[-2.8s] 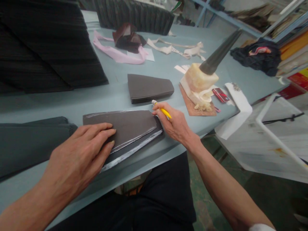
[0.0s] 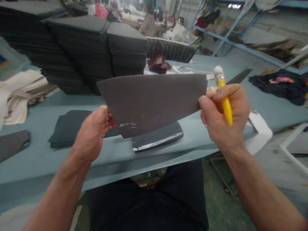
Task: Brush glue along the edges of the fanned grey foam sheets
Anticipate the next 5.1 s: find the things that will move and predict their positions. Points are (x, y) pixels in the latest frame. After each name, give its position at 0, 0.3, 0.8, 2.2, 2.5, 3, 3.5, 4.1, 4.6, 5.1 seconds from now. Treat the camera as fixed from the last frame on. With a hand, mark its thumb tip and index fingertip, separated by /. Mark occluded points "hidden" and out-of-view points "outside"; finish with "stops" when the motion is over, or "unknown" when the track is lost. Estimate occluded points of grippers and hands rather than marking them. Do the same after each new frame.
yellow-handled glue brush: (223, 90) (207, 108) (207, 114) (193, 122) (193, 122) stops
tapered grey foam sheet: (154, 103) (160, 112) (163, 115) (158, 130) stops
left hand: (107, 103)/(118, 110) (128, 121)/(122, 114) (136, 124)/(127, 108) (137, 135)/(136, 134) (136, 133)/(135, 133) stops
right hand: (199, 98)/(212, 103) (190, 110)/(200, 111) (192, 115)/(202, 117) (179, 126)/(187, 127) stops

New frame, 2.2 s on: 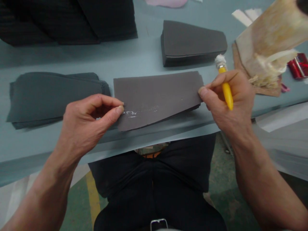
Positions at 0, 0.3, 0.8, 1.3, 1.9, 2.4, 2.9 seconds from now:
yellow-handled glue brush: (225, 81) (223, 81) (224, 80) (221, 81) (220, 83) (218, 83) (217, 83)

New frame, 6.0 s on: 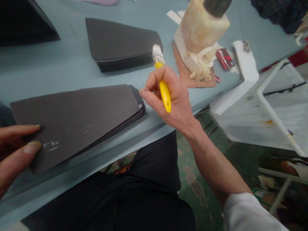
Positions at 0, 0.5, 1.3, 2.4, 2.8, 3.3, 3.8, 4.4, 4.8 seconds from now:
yellow-handled glue brush: (162, 76) (140, 75) (100, 90) (112, 94) (111, 95) (114, 93) (114, 93) (114, 91) (120, 82)
right hand: (137, 92)/(147, 91) (115, 100)/(126, 97) (87, 115)/(86, 110) (103, 118)/(89, 106) (93, 123)/(87, 105) (95, 121)/(90, 102) (96, 115)/(91, 101) (80, 143)/(92, 102) (93, 115)/(97, 93)

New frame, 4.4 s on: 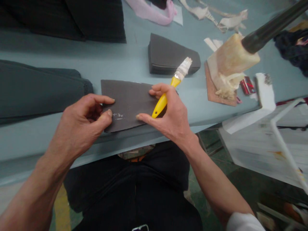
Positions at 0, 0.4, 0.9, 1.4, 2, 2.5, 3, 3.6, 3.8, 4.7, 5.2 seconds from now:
yellow-handled glue brush: (172, 87) (174, 82) (170, 90) (171, 92) (171, 93) (171, 83) (172, 84) (170, 78) (168, 76) (167, 77) (167, 78)
left hand: (112, 113)/(113, 104) (112, 112)/(114, 104) (111, 113)/(113, 103) (110, 112)/(113, 104) (111, 112)/(113, 103) (111, 112)/(112, 103) (110, 112)/(112, 104) (109, 111)/(111, 104) (110, 112)/(112, 104) (124, 116)/(109, 103) (107, 110)/(111, 103)
right hand: (133, 119)/(151, 91) (142, 101)/(154, 86) (134, 116)/(152, 91) (135, 124)/(151, 95) (135, 127)/(150, 97) (135, 107)/(148, 91) (139, 101)/(152, 87) (142, 96)/(149, 87) (142, 95)/(149, 86) (144, 95)/(150, 87) (144, 96)/(150, 89)

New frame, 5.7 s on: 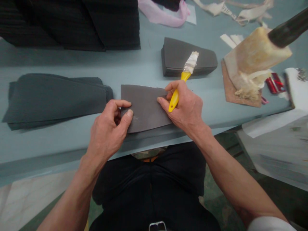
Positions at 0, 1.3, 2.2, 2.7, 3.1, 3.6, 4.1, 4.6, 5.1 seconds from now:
yellow-handled glue brush: (183, 81) (184, 80) (183, 81) (180, 85) (178, 85) (175, 86) (179, 84) (182, 82) (182, 81)
left hand: (131, 112)/(127, 106) (127, 117)/(129, 109) (127, 118)/(127, 110) (129, 119)/(126, 112) (129, 119)/(124, 114) (122, 116)/(121, 111) (110, 113)/(104, 129) (109, 117)/(100, 130) (129, 134)/(130, 116)

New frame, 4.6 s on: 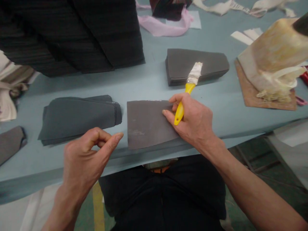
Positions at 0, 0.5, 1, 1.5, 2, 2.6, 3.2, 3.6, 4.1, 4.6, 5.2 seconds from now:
left hand: (117, 134)/(110, 145) (137, 148)/(136, 131) (135, 141)/(136, 131) (136, 142)/(137, 132) (136, 142)/(137, 137) (137, 142)/(139, 135) (139, 143)/(144, 133) (139, 144)/(145, 135) (137, 143)/(143, 139) (139, 144)/(144, 135) (138, 144)/(139, 140)

